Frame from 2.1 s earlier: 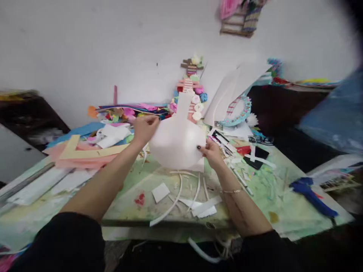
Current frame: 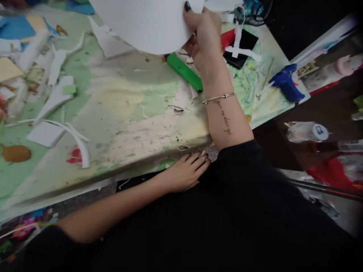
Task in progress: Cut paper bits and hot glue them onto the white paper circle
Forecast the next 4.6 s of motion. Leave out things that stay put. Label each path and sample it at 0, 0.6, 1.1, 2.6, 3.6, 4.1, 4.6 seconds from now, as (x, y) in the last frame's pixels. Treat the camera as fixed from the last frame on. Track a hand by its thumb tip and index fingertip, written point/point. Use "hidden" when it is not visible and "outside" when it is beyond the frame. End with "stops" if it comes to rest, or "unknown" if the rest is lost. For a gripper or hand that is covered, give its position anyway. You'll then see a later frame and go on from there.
white paper circle with tab: (147, 15) (105, 21) (116, 80) (94, 41) (127, 106) (129, 110) (129, 110)
green utility knife: (184, 71) (184, 71) (184, 71) (184, 71) (184, 71) (162, 47) (172, 59)
wide curved white paper strip: (111, 42) hidden hidden hidden hidden outside (69, 39)
thin curved white paper strip: hidden hidden hidden hidden hidden (116, 114) (126, 115)
bunch of white paper offcuts: (169, 170) (162, 170) (176, 155) (27, 118) outside hidden hidden
left hand: (202, 181)/(210, 162) (196, 180)/(202, 178) (164, 176)/(173, 165) outside outside (99, 56)/(103, 64) (107, 77)/(104, 77)
right hand: (185, 12)/(186, 6) (157, 37)/(155, 28) (153, 47)/(158, 49) (151, 25)/(150, 6) (154, 84)/(150, 72) (164, 61)/(159, 61) (174, 63)/(174, 60)

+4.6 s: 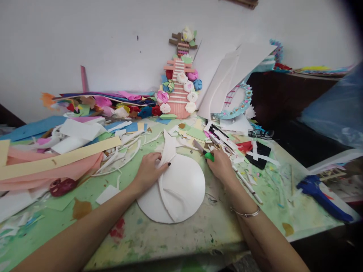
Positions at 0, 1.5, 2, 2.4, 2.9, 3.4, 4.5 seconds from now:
white paper circle with tab: (171, 188) (152, 189) (159, 189) stops
green utility knife: (209, 156) (224, 162) stops
wide curved white paper strip: (167, 155) (131, 179) (139, 178) (146, 181) (142, 189) (141, 191) (140, 195)
thin curved white paper strip: (168, 192) (137, 181) (143, 183) (150, 180) (148, 183) (148, 185) (147, 181)
left hand: (167, 163)/(164, 161) (148, 156)/(142, 150) (152, 150)/(148, 149) (158, 156)/(155, 154) (160, 157)/(157, 156) (158, 153)/(155, 158) (164, 163)/(164, 156)
right hand: (210, 158)/(209, 156) (185, 154)/(183, 149) (231, 163)/(235, 158) (251, 180)/(249, 175) (244, 162)/(240, 160) (221, 149)/(222, 150) unknown

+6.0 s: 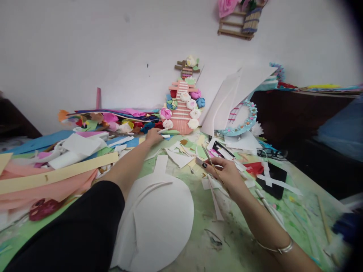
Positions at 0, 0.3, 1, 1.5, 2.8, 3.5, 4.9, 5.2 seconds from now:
gold-handled scissors: (211, 162) (204, 173) (176, 213) (176, 215) (174, 220) (176, 213) (172, 221) (172, 220)
wide curved white paper strip: (129, 219) (129, 219) (139, 233) (140, 239) (139, 242) (139, 226) (147, 226) (149, 214)
left hand: (164, 137)/(163, 133) (160, 128)/(163, 130) (150, 203)/(149, 211) (152, 209)/(149, 215) (154, 212)/(151, 219) (150, 202)/(148, 210) (154, 222)/(147, 211) (148, 220)/(140, 219)
right hand: (201, 163)/(204, 165) (195, 170)/(196, 176) (161, 221)/(172, 219) (162, 224)/(181, 232) (157, 223)/(177, 239) (165, 210)/(177, 233) (157, 223)/(176, 242) (156, 222)/(175, 243)

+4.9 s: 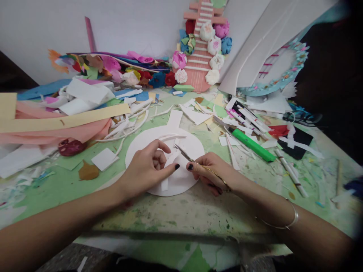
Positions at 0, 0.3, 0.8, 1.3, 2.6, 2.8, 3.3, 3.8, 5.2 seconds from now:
gold-handled scissors: (196, 165) (195, 165) (194, 164) (195, 164) (193, 165) (194, 165) (195, 163) (191, 171) (197, 164)
wide curved white paper strip: (167, 170) (167, 161) (170, 155) (171, 155) (170, 154) (169, 155) (167, 153) (168, 156) hidden
thin curved white paper strip: (167, 137) (167, 137) (167, 137) (167, 137) (167, 137) (167, 137) (167, 137) (167, 137) (154, 136)
left hand: (177, 165)/(169, 156) (171, 163)/(164, 161) (176, 157)/(170, 155) (173, 162)/(165, 162) (171, 155)/(168, 155) (172, 156)/(168, 156) (171, 154)/(166, 155) (179, 164)/(167, 150) (153, 139)/(148, 142)
right hand: (183, 164)/(198, 181) (181, 164)/(196, 182) (184, 167)/(196, 183) (182, 164)/(200, 179) (181, 172)/(199, 185) (183, 167)/(204, 183) (190, 157)/(199, 182) (182, 179)/(199, 191) (195, 149)/(193, 180)

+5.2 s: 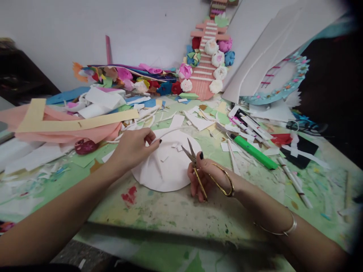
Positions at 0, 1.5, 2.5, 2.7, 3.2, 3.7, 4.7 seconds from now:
white paper circle with tab: (166, 159) (166, 159) (166, 159) (166, 159) (166, 159) (191, 156) (183, 154)
gold-handled scissors: (198, 166) (195, 152) (188, 161) (187, 161) (217, 146) (227, 145) (222, 145)
thin curved white paper strip: (159, 139) (166, 146) (164, 169) (184, 162) stops
short white paper strip: hidden hidden hidden hidden hidden (166, 137) (174, 131)
left hand: (158, 141)/(153, 144) (168, 152)/(164, 147) (166, 150)/(163, 145) (173, 155)/(165, 150) (144, 136)/(139, 138) (166, 142)/(159, 145) (175, 131)/(168, 133)
right hand: (196, 152)/(193, 182) (186, 144)/(193, 167) (181, 153)/(188, 178) (177, 156)/(187, 178) (215, 148)/(219, 148) (231, 147)/(228, 146) (222, 150)/(225, 147)

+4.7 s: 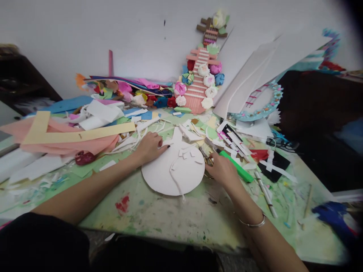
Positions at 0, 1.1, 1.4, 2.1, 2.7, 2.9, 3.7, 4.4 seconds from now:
gold-handled scissors: (208, 159) (207, 160) (207, 159) (218, 154) (189, 169) stops
short white paper strip: (167, 143) (160, 149) (160, 149) (171, 147) (170, 153) (170, 153) (173, 152) (168, 147)
left hand: (168, 145)/(161, 146) (168, 123)/(166, 119) (174, 122)/(169, 123) (164, 155)/(165, 148) (171, 156)/(168, 155) (173, 161)/(169, 159) (170, 157)/(170, 153) (154, 170)/(150, 171)
right hand: (207, 163)/(210, 161) (207, 164)/(210, 163) (207, 163)/(210, 162) (218, 160)/(219, 160) (183, 169)/(185, 178) (180, 173)/(188, 181) (183, 169)/(188, 182) (182, 170)/(187, 184)

